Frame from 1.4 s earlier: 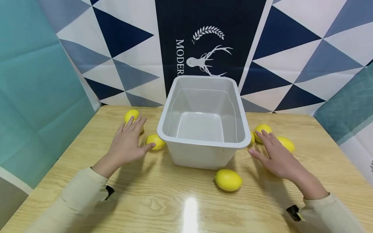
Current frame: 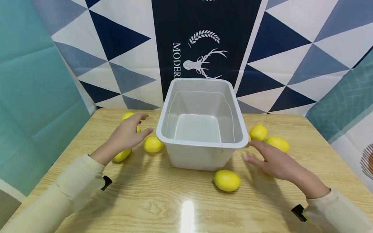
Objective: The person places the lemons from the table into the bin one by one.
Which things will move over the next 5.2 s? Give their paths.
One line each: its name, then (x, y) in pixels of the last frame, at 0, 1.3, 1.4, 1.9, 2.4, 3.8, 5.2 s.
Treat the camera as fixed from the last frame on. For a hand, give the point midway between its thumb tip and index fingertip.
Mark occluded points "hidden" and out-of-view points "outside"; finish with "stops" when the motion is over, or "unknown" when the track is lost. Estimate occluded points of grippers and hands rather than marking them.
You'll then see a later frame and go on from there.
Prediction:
left hand: (156, 122) (166, 106) (168, 105) (172, 103) (174, 105) (173, 109) (173, 109)
right hand: (251, 149) (240, 164) (239, 166) (235, 173) (229, 177) (225, 182) (228, 192)

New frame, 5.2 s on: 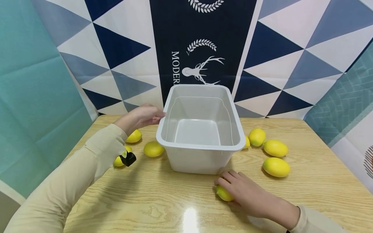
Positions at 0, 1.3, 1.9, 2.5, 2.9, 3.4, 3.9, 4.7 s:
yellow lemon: (228, 190) (225, 188) (223, 187) (223, 186) (222, 183) (219, 174) (221, 153) (221, 117)
right hand: (227, 195) (225, 192) (224, 193) (224, 193) (223, 190) (220, 182) (219, 161) (221, 125)

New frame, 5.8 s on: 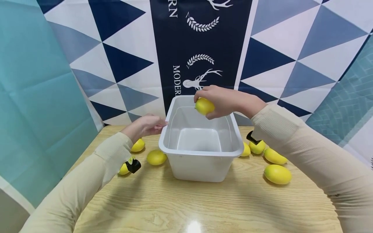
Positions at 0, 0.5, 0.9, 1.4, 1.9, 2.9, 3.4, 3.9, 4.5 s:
yellow lemon: (206, 106) (199, 103) (198, 102) (202, 102) (206, 104) (212, 112) (208, 131) stops
right hand: (208, 111) (202, 107) (202, 105) (204, 105) (207, 105) (211, 109) (213, 98) (230, 98) (236, 104)

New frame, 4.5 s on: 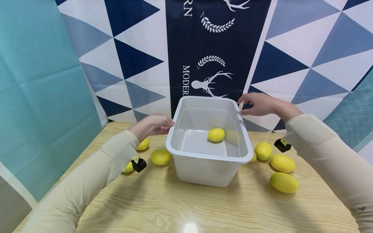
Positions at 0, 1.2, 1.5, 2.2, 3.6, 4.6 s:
right hand: (245, 109) (267, 133) (270, 140) (277, 155) (281, 176) (280, 185)

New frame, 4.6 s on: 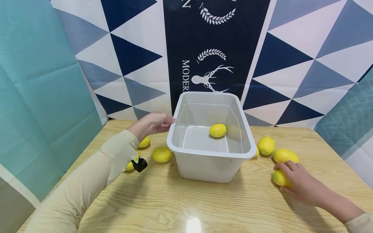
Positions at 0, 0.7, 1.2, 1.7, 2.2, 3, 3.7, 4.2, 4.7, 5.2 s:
yellow lemon: (284, 178) (284, 180) (283, 180) (281, 180) (281, 177) (278, 172) (278, 165) (279, 155) (274, 147) (268, 135)
right hand: (284, 180) (282, 183) (282, 181) (281, 182) (280, 179) (278, 174) (277, 168) (278, 158) (273, 150) (268, 139)

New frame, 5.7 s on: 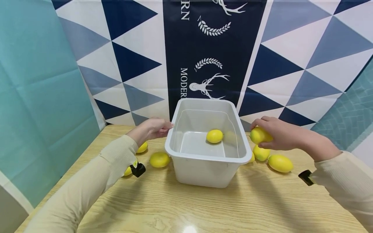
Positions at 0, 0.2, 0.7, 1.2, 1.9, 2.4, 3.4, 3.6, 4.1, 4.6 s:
yellow lemon: (261, 135) (259, 134) (257, 126) (250, 122) (242, 118) (234, 115) (220, 113) (218, 114) (215, 116) (210, 140)
right hand: (261, 139) (259, 137) (257, 130) (250, 127) (242, 124) (235, 119) (222, 117) (220, 117) (217, 119) (215, 110)

